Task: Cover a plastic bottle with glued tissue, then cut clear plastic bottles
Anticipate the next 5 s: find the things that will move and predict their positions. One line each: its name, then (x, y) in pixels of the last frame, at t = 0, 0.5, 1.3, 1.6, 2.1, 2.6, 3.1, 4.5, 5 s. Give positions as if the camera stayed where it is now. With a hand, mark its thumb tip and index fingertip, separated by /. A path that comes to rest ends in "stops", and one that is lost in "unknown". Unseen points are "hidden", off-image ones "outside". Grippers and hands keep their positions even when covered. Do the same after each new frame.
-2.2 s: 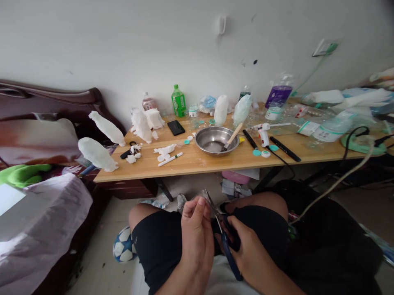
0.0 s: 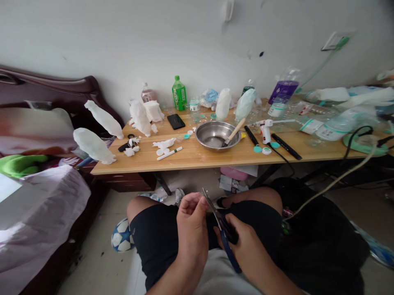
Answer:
blue-handled scissors: (221, 225) (223, 224) (226, 225) (227, 225) (230, 226) (232, 226) (228, 221) (236, 228) (237, 227)
small clear plastic piece: (206, 199) (209, 203) (209, 205) (208, 206) (209, 205) (210, 204) (206, 191) (212, 197) (212, 196)
left hand: (206, 198)/(201, 198) (210, 199)/(205, 198) (209, 201)/(207, 202) (209, 201)/(206, 203) (209, 203)/(206, 204) (209, 208)/(210, 209) (211, 197)/(209, 198) (212, 205)/(214, 212) (218, 202)/(216, 209)
right hand: (220, 234)/(221, 233) (218, 231)/(223, 232) (227, 236)/(228, 233) (226, 231)/(228, 232) (229, 230)/(234, 233) (232, 231)/(237, 232) (228, 226)/(232, 229) (236, 233)/(239, 234) (236, 232)/(241, 235)

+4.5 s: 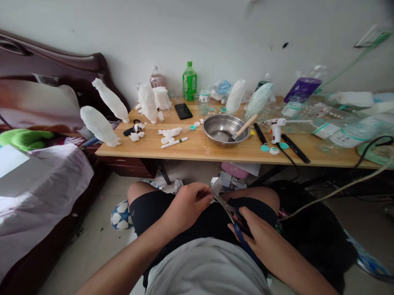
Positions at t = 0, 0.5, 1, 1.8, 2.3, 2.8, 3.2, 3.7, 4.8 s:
blue-handled scissors: (234, 220) (235, 219) (235, 221) (232, 223) (228, 225) (229, 224) (231, 226) (242, 236) (237, 234)
small clear plastic piece: (215, 188) (215, 186) (220, 194) (218, 194) (219, 197) (216, 199) (219, 201) (219, 199) (215, 195)
left hand: (214, 196)/(215, 203) (221, 193)/(217, 200) (220, 199)/(218, 203) (216, 195)/(217, 207) (214, 198)/(214, 210) (213, 201)/(215, 204) (218, 206)/(217, 203) (218, 196)/(213, 194) (210, 190)/(211, 194)
right hand: (233, 225)/(237, 226) (233, 224)/(238, 227) (235, 227)/(239, 229) (230, 226)/(234, 227) (225, 229)/(228, 229) (227, 229)/(231, 231) (228, 235)/(237, 233) (240, 246)/(244, 253) (229, 242)/(241, 249)

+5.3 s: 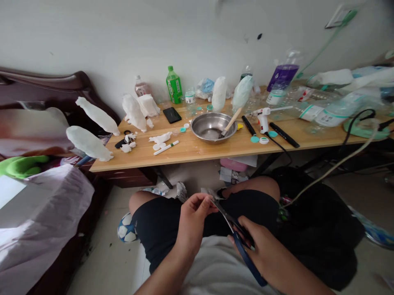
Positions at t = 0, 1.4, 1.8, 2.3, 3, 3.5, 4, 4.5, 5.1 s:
blue-handled scissors: (235, 231) (229, 225) (229, 226) (229, 226) (230, 226) (232, 225) (236, 228) (235, 225) (236, 228)
small clear plastic piece: (212, 198) (213, 201) (215, 199) (215, 200) (215, 203) (213, 205) (215, 209) (214, 204) (212, 207)
left hand: (211, 197)/(213, 199) (213, 199)/(212, 203) (216, 201)/(212, 204) (214, 198)/(215, 205) (213, 199)/(215, 208) (213, 200)/(215, 211) (213, 205)/(214, 219) (214, 199)/(214, 209) (211, 207)/(213, 213)
right hand: (230, 237)/(236, 240) (234, 231)/(235, 231) (234, 236)/(234, 234) (234, 234)/(232, 231) (234, 235)/(231, 229) (234, 234)/(234, 232) (238, 236)/(240, 236) (237, 233)/(239, 233) (243, 236)/(242, 234)

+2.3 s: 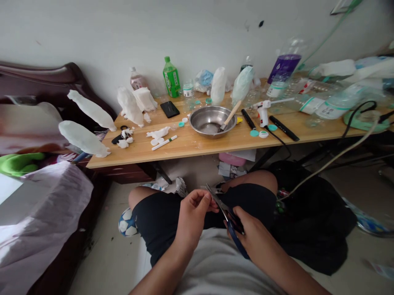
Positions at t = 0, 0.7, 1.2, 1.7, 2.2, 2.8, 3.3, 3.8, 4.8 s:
blue-handled scissors: (227, 219) (228, 219) (230, 218) (234, 221) (234, 218) (235, 221) (235, 222) (236, 222) (230, 231)
small clear plastic piece: (214, 194) (214, 197) (212, 199) (214, 203) (213, 198) (211, 202) (210, 202) (210, 203) (211, 193)
left hand: (213, 193)/(213, 200) (212, 194)/(214, 202) (212, 195)/(214, 205) (211, 200)/(212, 213) (213, 193)/(213, 203) (210, 202)/(212, 208) (209, 202)/(213, 208) (211, 203)/(212, 210) (209, 193)/(205, 188)
right hand: (232, 227)/(231, 224) (233, 228)/(229, 222) (233, 227)/(232, 225) (237, 229)/(239, 228) (236, 226)/(237, 226) (241, 229)/(240, 227) (239, 228)/(241, 229) (236, 228)/(242, 230) (229, 249)/(231, 250)

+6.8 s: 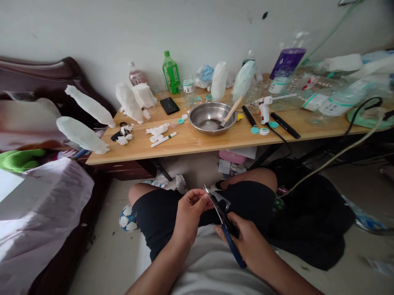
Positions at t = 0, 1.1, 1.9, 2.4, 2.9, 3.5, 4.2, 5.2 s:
blue-handled scissors: (222, 221) (219, 219) (218, 220) (215, 218) (216, 218) (219, 218) (234, 213) (217, 220)
small clear plastic piece: (215, 199) (211, 197) (213, 197) (212, 197) (209, 196) (206, 201) (195, 194) (204, 199)
left hand: (209, 195)/(208, 196) (209, 194)/(210, 197) (209, 192)/(207, 194) (208, 191)/(207, 193) (208, 192)/(208, 194) (206, 194)/(207, 200) (194, 189)/(191, 191) (205, 195)/(203, 196)
right hand: (217, 229)/(224, 232) (213, 223)/(221, 229) (213, 222)/(216, 228) (213, 224)/(215, 226) (216, 224)/(217, 223) (221, 223)/(224, 223) (229, 219)/(231, 215) (213, 226)/(222, 226)

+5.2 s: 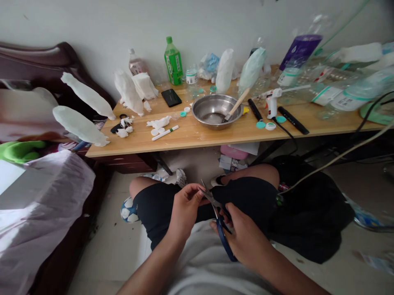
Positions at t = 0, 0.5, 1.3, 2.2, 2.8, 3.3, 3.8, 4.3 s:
blue-handled scissors: (219, 216) (218, 214) (218, 212) (221, 209) (252, 167) (245, 140) (240, 133) (237, 120)
small clear plastic piece: (206, 194) (205, 193) (205, 196) (203, 196) (188, 181) (182, 166) (179, 163) (180, 155)
left hand: (208, 190)/(205, 191) (209, 190)/(209, 192) (204, 188)/(207, 193) (199, 190)/(201, 196) (187, 177)/(179, 174) (176, 167)/(172, 170) (174, 162)/(171, 166) (177, 153)/(178, 152)
right hand: (214, 221)/(223, 221) (214, 218)/(223, 220) (216, 217)/(226, 220) (223, 212)/(233, 217) (261, 174)/(259, 168) (250, 141)/(251, 140) (249, 128)/(248, 132) (183, 155)/(181, 157)

